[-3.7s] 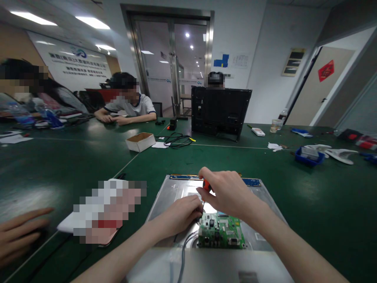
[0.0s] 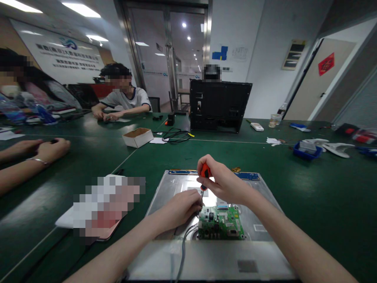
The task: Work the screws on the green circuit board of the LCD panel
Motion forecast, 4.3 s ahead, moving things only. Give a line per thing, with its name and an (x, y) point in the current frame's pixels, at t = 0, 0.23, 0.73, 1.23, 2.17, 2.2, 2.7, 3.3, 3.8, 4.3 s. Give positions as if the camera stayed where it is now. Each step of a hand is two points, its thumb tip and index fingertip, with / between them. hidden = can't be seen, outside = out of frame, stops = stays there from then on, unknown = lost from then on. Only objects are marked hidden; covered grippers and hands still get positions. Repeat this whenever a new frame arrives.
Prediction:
right hand: (198, 180)/(199, 175) (198, 181)/(198, 175) (194, 189)/(198, 182) (200, 187)/(198, 180) (195, 187)/(197, 179) (195, 188)/(197, 179) (202, 183)/(198, 178) (200, 183)/(197, 176) (199, 183)/(195, 175) (204, 179)/(199, 171)

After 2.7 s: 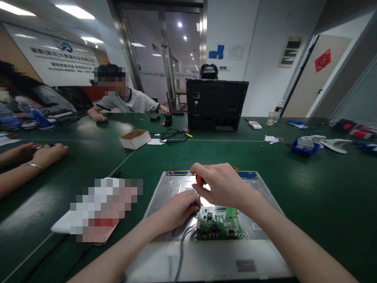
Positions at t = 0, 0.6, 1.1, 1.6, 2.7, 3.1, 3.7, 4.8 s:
orange and black screwdriver: (200, 182) (200, 181) (201, 181) (204, 177) (207, 173) (207, 176) (202, 181) (202, 181)
left hand: (196, 208)/(200, 209) (195, 206)/(198, 209) (195, 207)/(199, 209) (194, 207)/(197, 209) (190, 199)/(194, 202) (190, 201)/(192, 204) (195, 207)/(197, 212) (195, 206)/(200, 210)
right hand: (199, 184)/(195, 179) (197, 184)/(194, 177) (196, 184)/(192, 176) (200, 179)/(195, 171) (203, 175)/(199, 166) (201, 178)/(197, 169) (197, 183)/(194, 177) (202, 186)/(193, 178)

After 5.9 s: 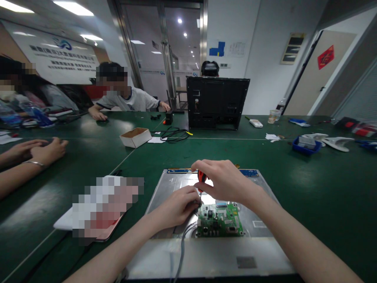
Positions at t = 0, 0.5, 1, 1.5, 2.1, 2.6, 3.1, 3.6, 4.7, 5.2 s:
orange and black screwdriver: (201, 179) (206, 175) (208, 173) (210, 171) (217, 164) (219, 166) (212, 183) (209, 187) (206, 195) (198, 210)
left hand: (195, 204)/(198, 209) (195, 205)/(198, 209) (193, 201)/(198, 202) (193, 199)/(194, 203) (191, 214)/(195, 219) (194, 233)/(199, 239) (194, 234)/(201, 240) (194, 232)/(201, 237) (195, 234)/(199, 239) (194, 235)/(201, 237)
right hand: (198, 184)/(195, 176) (202, 180)/(199, 171) (204, 177)/(201, 170) (206, 176)/(204, 167) (211, 172)/(210, 161) (212, 171)/(210, 162) (204, 191)/(201, 180) (203, 195)/(198, 184) (199, 203)/(194, 192) (195, 217)/(193, 213)

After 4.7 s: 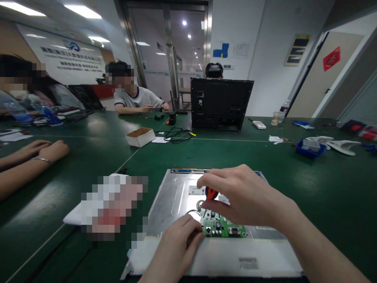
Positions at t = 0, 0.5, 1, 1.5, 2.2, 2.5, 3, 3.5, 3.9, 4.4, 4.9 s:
orange and black screwdriver: (210, 195) (202, 209) (201, 212) (202, 212) (205, 213) (206, 212) (207, 212) (206, 214) (207, 212) stops
right hand: (204, 202)/(199, 191) (199, 216)/(198, 211) (197, 219)/(197, 214) (194, 224)/(201, 213) (205, 219)/(204, 216) (205, 221)/(203, 216) (206, 216)/(204, 214) (209, 223)/(204, 217) (206, 217)/(204, 215) (208, 221)/(204, 215) (205, 219)/(204, 212)

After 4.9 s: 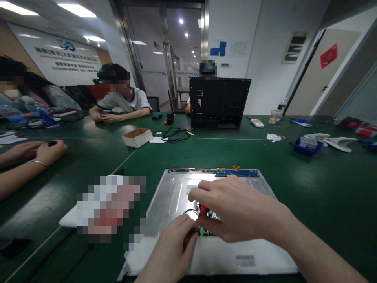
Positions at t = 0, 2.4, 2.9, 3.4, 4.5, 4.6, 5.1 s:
orange and black screwdriver: (203, 211) (214, 199) stops
left hand: (194, 232)/(201, 236) (101, 199)/(122, 184) unknown
right hand: (200, 219)/(200, 212) (207, 206)/(204, 201) (207, 207)/(204, 202) (206, 209)/(203, 202) (207, 210)/(203, 203) (207, 209)/(203, 203) (207, 207)/(205, 200)

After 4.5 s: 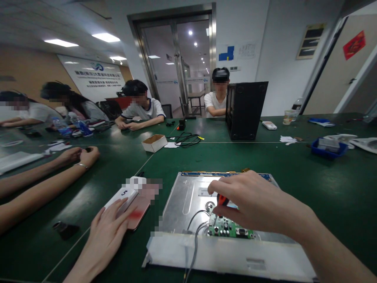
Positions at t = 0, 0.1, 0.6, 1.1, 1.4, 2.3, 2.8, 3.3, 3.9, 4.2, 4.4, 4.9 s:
orange and black screwdriver: (221, 201) (222, 201) (222, 200) (221, 200) (219, 206) (216, 209) (214, 210) (215, 211) (213, 216) (214, 213) (213, 212) (215, 209)
left hand: (124, 220)/(136, 207) (126, 218)/(137, 208) (155, 201)/(162, 189) (212, 208)/(213, 209) (207, 226)/(209, 225) (207, 235)/(207, 231) (207, 235)/(207, 233) (207, 234)/(207, 231) (207, 233)/(204, 231) (206, 232)/(205, 231) (207, 233)/(206, 231) (210, 234)/(211, 232)
right hand: (217, 209)/(213, 202) (216, 208)/(213, 203) (217, 206)/(215, 200) (216, 208)/(216, 204) (213, 213)/(216, 212) (212, 213)/(216, 213) (207, 216)/(212, 210) (208, 217)/(211, 214) (212, 223)/(208, 216) (207, 217)/(210, 213) (208, 216)/(209, 212) (211, 210)/(211, 208)

